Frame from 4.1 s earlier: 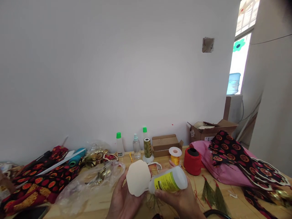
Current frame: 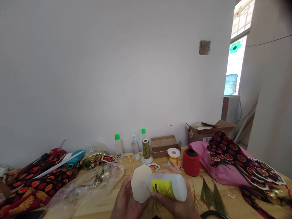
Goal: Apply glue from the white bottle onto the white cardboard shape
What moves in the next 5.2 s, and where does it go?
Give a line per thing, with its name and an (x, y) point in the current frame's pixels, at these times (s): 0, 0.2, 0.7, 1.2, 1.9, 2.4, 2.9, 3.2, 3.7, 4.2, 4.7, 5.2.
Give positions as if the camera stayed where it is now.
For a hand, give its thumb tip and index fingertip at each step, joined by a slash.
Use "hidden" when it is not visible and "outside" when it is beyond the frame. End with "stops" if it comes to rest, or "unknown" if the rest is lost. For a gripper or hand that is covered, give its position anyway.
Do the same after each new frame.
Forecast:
white glue bottle with yellow label: (166, 186) (168, 180) (168, 184) (171, 177) (169, 177) (171, 176) (165, 185) (164, 187) (164, 187) (165, 188) (163, 191) (165, 184)
right hand: (154, 192)/(156, 177) (156, 188)/(158, 175) (155, 192)/(157, 174) (159, 183)/(160, 170) (157, 185)/(160, 172) (158, 183)/(160, 172) (155, 193)/(157, 176) (154, 198)/(155, 180) (152, 202)/(156, 179) (153, 202)/(158, 179) (152, 208)/(154, 182) (153, 198)/(155, 181)

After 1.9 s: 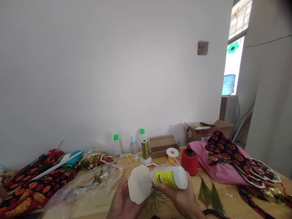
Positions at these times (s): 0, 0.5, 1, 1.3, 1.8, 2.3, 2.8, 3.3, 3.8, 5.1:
white scalloped cardboard shape: (140, 184) (140, 185) (137, 182) (136, 181) (141, 184) (140, 184) (139, 183) (137, 180) (136, 181) (145, 188)
white glue bottle with yellow label: (168, 177) (169, 175) (164, 185) (162, 187) (163, 187) (163, 188) (162, 191) (163, 184) (167, 176) (168, 178)
left hand: (134, 177)/(140, 170) (132, 176)/(139, 170) (131, 174)/(138, 168) (130, 174)/(137, 169) (135, 174)/(143, 169) (135, 174)/(142, 169) (133, 174)/(142, 169) (131, 174)/(138, 168) (131, 173)/(137, 166) (139, 176)/(146, 173)
right hand: (156, 185)/(159, 172) (157, 183)/(159, 172) (153, 193)/(156, 176) (153, 198)/(154, 180) (151, 202)/(155, 180) (152, 202)/(157, 179) (151, 208)/(153, 182) (151, 198)/(154, 181) (156, 185)/(157, 174) (158, 183)/(159, 172)

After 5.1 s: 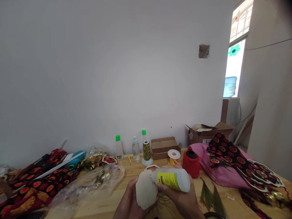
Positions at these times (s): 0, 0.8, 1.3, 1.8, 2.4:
white scalloped cardboard shape: (146, 189) (148, 189) (143, 186) (136, 179) (135, 178)
white glue bottle with yellow label: (170, 179) (167, 180) (190, 153) (174, 174) (172, 177)
left hand: (141, 176)/(148, 174) (143, 175)/(151, 173) (140, 177)/(147, 173) (127, 173)/(135, 167) (124, 173)/(136, 165)
right hand: (160, 184)/(161, 173) (158, 190)/(161, 173) (186, 151)/(177, 149) (173, 166)/(170, 173) (168, 189)/(166, 170)

